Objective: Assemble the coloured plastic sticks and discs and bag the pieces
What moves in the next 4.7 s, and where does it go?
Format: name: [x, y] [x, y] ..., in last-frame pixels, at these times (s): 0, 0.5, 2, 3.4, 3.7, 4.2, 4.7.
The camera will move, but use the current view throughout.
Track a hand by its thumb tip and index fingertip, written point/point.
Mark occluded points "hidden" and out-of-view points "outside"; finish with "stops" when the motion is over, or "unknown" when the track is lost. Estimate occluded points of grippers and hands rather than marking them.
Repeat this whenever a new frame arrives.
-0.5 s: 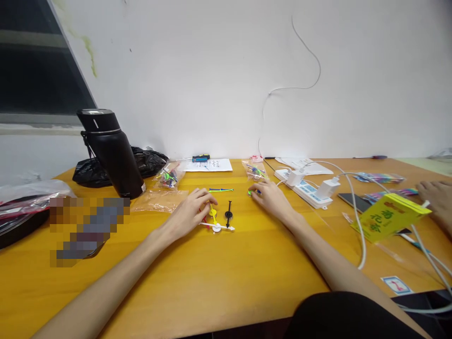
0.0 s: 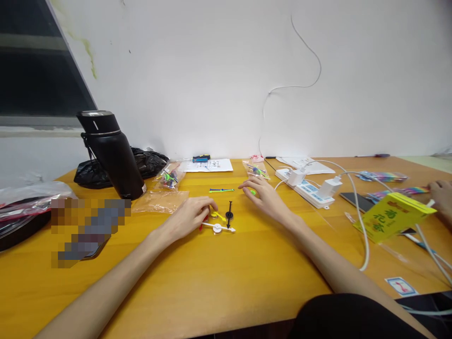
yellow plastic stick with disc: [215, 214] [215, 215] [222, 198] [221, 197] [216, 197] [219, 198] [233, 189]
left hand: [207, 209]/[218, 214] [214, 213]/[218, 213] [222, 207]/[223, 206] [221, 201]/[221, 201] [217, 198]/[220, 201] [216, 200]/[222, 202] [214, 196]/[214, 203]
right hand: [245, 189]/[239, 190] [236, 197]/[230, 199] [226, 194]/[225, 197] [225, 196]/[216, 199] [224, 196]/[211, 195] [224, 197]/[215, 198] [234, 186]/[228, 184]

